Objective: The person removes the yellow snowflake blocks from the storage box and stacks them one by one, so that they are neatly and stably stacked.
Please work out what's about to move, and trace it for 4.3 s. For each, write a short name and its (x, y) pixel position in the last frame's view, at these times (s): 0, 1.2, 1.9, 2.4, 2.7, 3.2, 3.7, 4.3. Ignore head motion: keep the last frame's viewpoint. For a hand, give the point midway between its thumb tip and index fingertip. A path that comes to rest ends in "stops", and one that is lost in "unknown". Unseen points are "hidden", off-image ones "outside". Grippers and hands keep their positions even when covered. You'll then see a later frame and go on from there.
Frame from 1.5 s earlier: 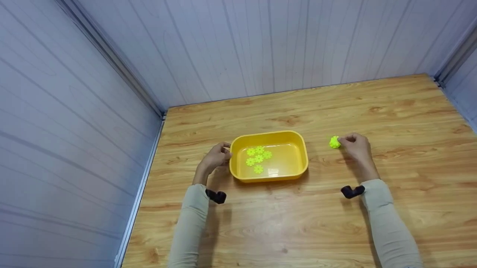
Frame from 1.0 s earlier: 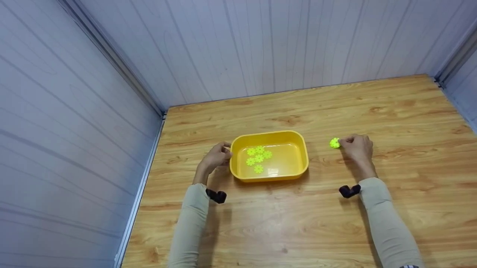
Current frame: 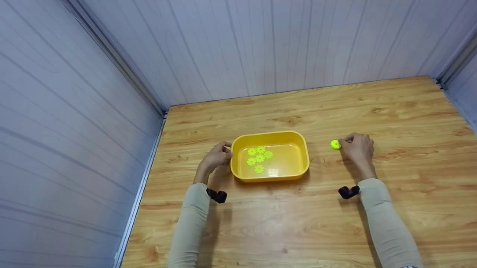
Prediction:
right hand: (340, 139) (301, 130) (275, 140) (265, 149) (260, 153) (257, 162) (255, 167) (256, 168)

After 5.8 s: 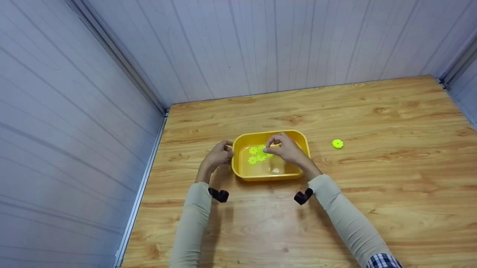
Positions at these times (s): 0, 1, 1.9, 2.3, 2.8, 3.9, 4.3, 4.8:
yellow snowflake block: (262, 151) (288, 135) (322, 132) (332, 135) (337, 139) (336, 143) stops
right hand: (263, 149) (291, 132) (324, 130) (334, 132) (339, 136) (340, 138) (333, 133) (319, 127)

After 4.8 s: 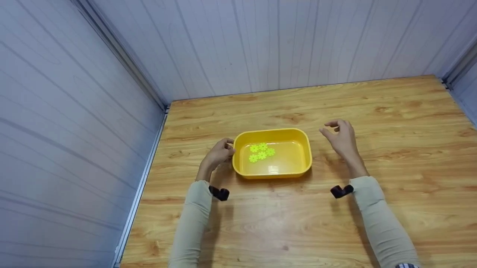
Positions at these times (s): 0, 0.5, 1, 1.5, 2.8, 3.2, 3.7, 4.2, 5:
yellow snowflake block: (270, 152) (270, 152) (270, 152) (270, 152) (270, 152) (271, 152) (270, 151) (272, 146) (294, 133)
right hand: (321, 126) (303, 124) (283, 130) (272, 137) (268, 151) (271, 152) (270, 148) (274, 144) (297, 129)

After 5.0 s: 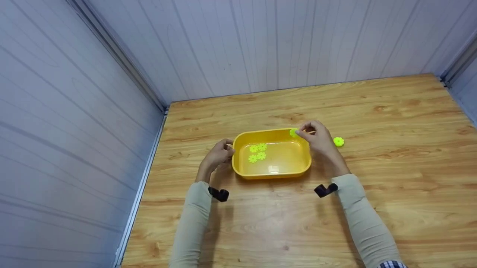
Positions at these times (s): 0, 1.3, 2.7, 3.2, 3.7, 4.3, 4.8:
yellow snowflake block: (294, 132) (333, 133) (337, 140) stops
right hand: (297, 129) (335, 131) (342, 138) (342, 134) (332, 127) (310, 125) (295, 130)

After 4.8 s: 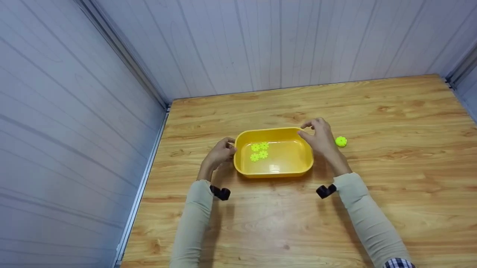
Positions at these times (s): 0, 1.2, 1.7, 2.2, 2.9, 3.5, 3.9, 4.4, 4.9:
yellow snowflake block: (263, 154) (263, 154) (263, 154) (263, 154) (265, 156) (267, 149) (271, 146) (283, 137) (296, 132)
right hand: (298, 129) (266, 147) (263, 151) (261, 153) (265, 153) (268, 147) (273, 143) (284, 134) (298, 129)

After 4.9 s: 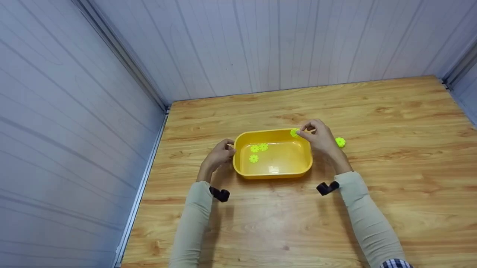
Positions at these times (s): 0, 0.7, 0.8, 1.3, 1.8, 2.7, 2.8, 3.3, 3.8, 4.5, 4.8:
yellow snowflake block: (295, 132) (318, 130) (322, 130) (336, 134) (339, 138) stops
right hand: (297, 130) (320, 127) (324, 127) (338, 132) (342, 137) (345, 135) (345, 133) (337, 124) (313, 124) (282, 133) (272, 138)

